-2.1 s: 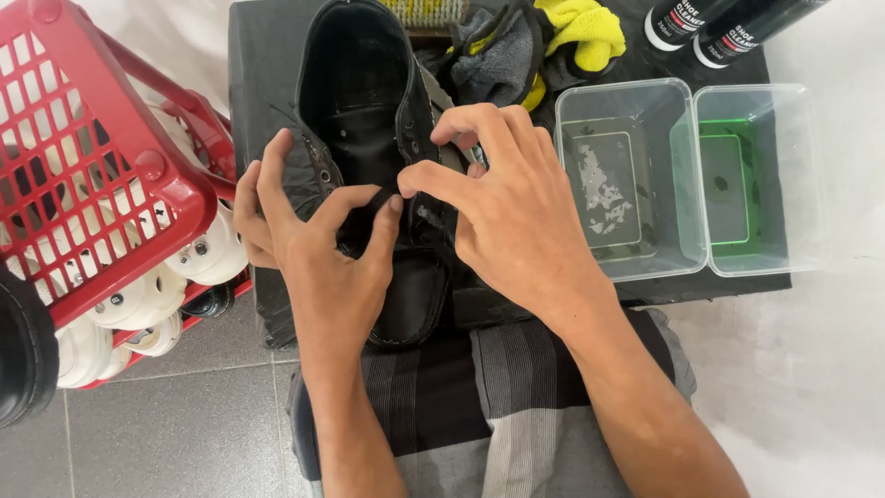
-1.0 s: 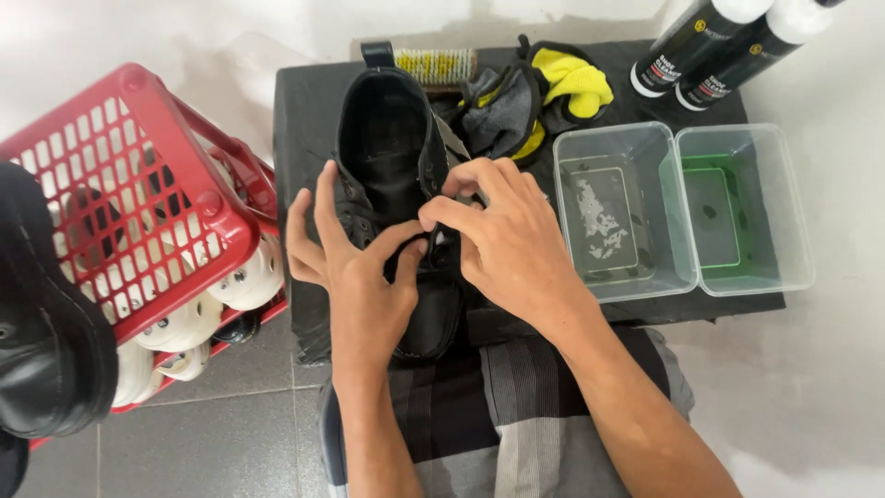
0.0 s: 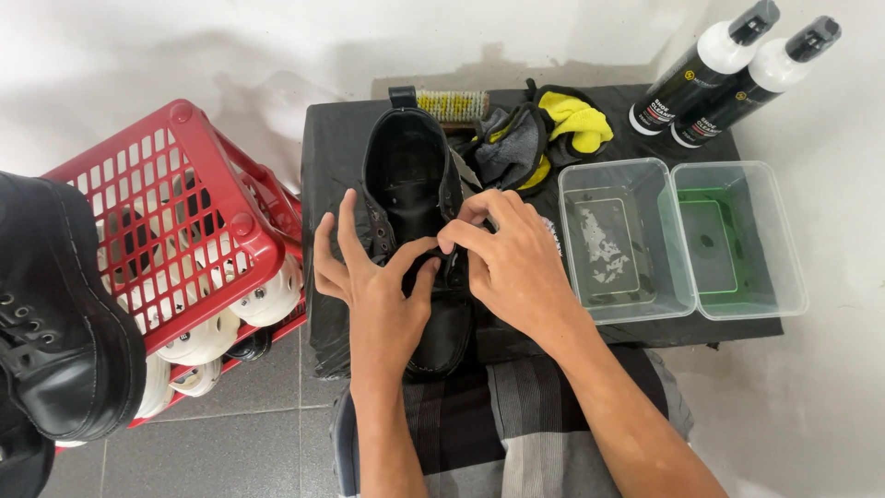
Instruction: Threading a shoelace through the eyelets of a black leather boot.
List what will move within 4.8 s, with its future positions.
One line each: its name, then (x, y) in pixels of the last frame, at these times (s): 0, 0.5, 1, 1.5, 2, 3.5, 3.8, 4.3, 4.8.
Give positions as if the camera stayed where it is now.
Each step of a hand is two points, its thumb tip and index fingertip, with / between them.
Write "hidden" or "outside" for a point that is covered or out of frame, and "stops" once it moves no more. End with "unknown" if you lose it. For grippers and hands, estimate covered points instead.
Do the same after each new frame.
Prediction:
left hand: (427, 264)/(436, 249) (434, 268)/(442, 261) (426, 267)/(436, 254) (442, 282)/(444, 266) (418, 276)/(447, 264) (407, 252)/(412, 255) (428, 266)/(445, 240) (431, 265)/(445, 248) (411, 256)/(415, 245)

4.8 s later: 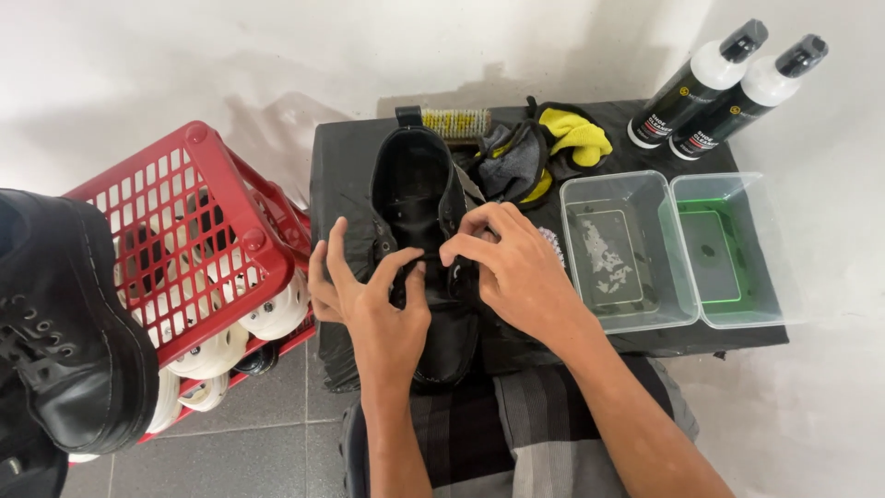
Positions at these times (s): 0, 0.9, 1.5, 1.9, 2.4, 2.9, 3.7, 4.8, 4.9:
black shoelace: (429, 257) (432, 270) (443, 273) (447, 271) (432, 267) (442, 268) stops
left hand: (417, 269)/(421, 258) (414, 279)/(416, 275) (424, 290)/(439, 280) (437, 280)/(444, 282) (410, 279)/(421, 269) (429, 271)/(436, 275) (442, 272)/(446, 273) (437, 276)/(444, 276) (436, 281)/(448, 269)

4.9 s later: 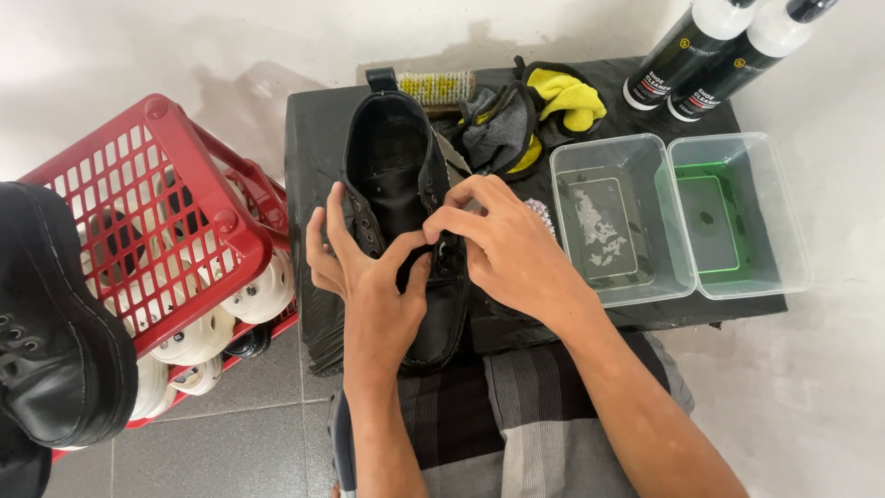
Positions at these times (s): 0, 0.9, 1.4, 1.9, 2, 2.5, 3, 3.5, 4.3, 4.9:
black shoelace: (430, 248) (428, 247) (417, 241) (402, 251) (398, 250) (390, 254) (467, 215) (446, 245) (387, 269) (406, 253)
left hand: (419, 259)/(430, 246) (419, 263)/(431, 245) (410, 244)/(409, 242) (395, 248)/(386, 262) (406, 256)/(396, 241) (354, 295)/(389, 236) (414, 277)/(411, 249) (402, 261)/(402, 257) (382, 269)/(364, 314) (389, 264)/(372, 307)
right hand: (481, 234)/(434, 238) (485, 234)/(436, 237) (487, 235)/(437, 241) (421, 258)/(419, 240) (420, 248)/(419, 241) (387, 321)/(391, 291) (476, 187)/(481, 222) (524, 185)/(558, 215) (406, 265)/(399, 268) (442, 227)/(440, 243)

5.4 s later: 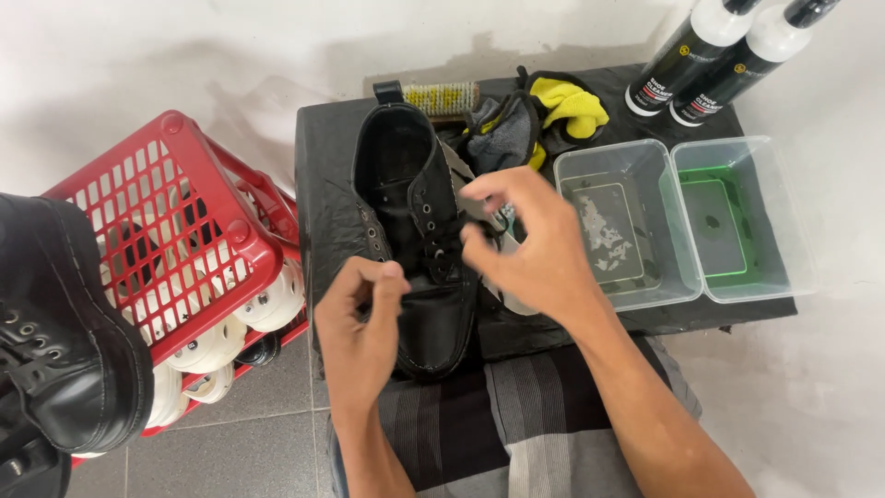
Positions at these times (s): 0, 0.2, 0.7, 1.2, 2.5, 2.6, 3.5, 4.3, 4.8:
black shoelace: (422, 271) (411, 279) (416, 266) (385, 251) (375, 257) stops
left hand: (392, 266)/(403, 295) (412, 272)/(416, 297) (408, 258)/(360, 244) (376, 260)/(368, 248) (369, 262)/(352, 242) (369, 262)/(352, 242) (361, 269)/(356, 243) stops
right hand: (474, 228)/(466, 195) (419, 304)/(396, 269) (434, 253)/(400, 255) (410, 249)/(386, 234) (375, 248)/(364, 241) (373, 252)/(366, 240) (379, 245)/(362, 236) (381, 248)/(368, 240) (379, 245)/(373, 239)

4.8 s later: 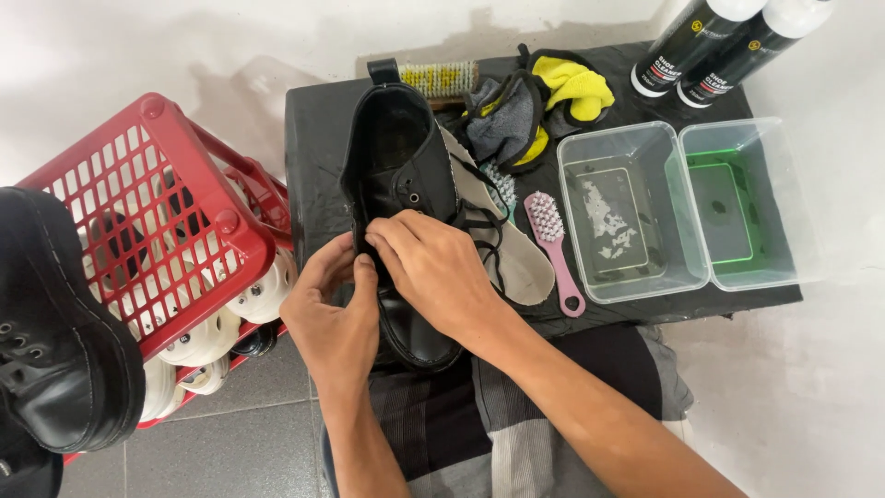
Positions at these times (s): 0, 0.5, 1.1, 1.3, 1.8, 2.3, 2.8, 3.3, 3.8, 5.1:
black shoelace: (368, 241) (365, 240) (365, 241) (363, 240) (326, 248) (355, 245) (326, 251) (343, 251) (363, 242) (368, 245)
left hand: (363, 261)/(355, 233) (364, 257)/(353, 229) (353, 249)/(352, 230) (352, 244)/(354, 233) (254, 270)/(256, 261) (357, 245)/(349, 221) (283, 274)/(266, 260) (322, 264)/(324, 253) (358, 247)/(359, 236) (361, 251)/(365, 241)
right hand: (375, 234)/(369, 228) (379, 238)/(360, 232) (376, 235)/(367, 232) (377, 235)/(367, 232) (427, 207)/(397, 205) (439, 202)/(404, 199) (474, 204)/(415, 224) (487, 190)/(431, 227) (476, 187)/(428, 227) (473, 185)/(428, 228)

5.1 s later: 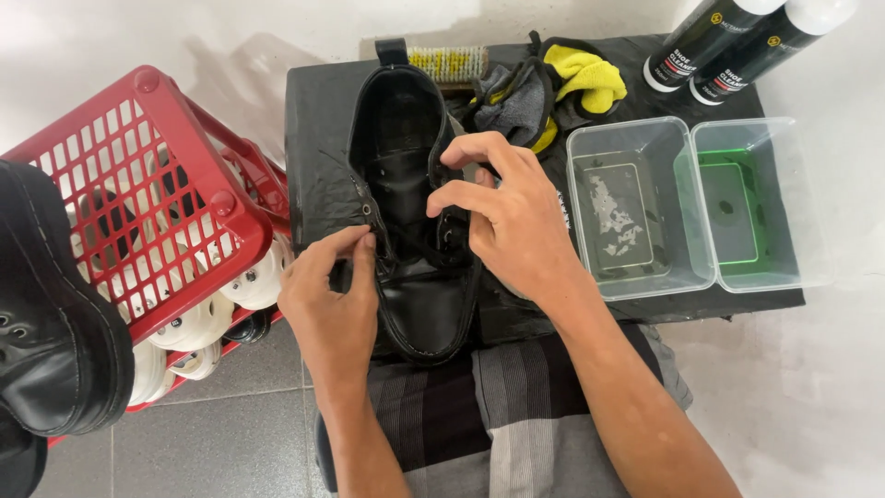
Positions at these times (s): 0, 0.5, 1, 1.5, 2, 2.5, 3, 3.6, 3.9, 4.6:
black shoelace: (371, 232) (364, 237) (395, 248) (394, 246) (396, 240) (393, 237) (393, 232) (388, 238) (387, 234) (500, 202)
left hand: (363, 238)/(367, 229) (363, 241)/(358, 206) (335, 247)/(339, 246) (321, 264)/(318, 258) (358, 237)/(358, 229) (328, 253)/(332, 247) (318, 256)/(328, 256) (292, 262)/(310, 256) (159, 364)/(236, 297) (301, 253)/(279, 259)
right hand: (483, 173)/(434, 217) (483, 175)/(424, 207) (449, 228)/(454, 223) (514, 181)/(530, 195) (440, 224)/(442, 214) (475, 214)/(480, 215) (479, 205)/(487, 205) (494, 164)/(507, 168) (541, 149)/(550, 154) (501, 193)/(480, 147)

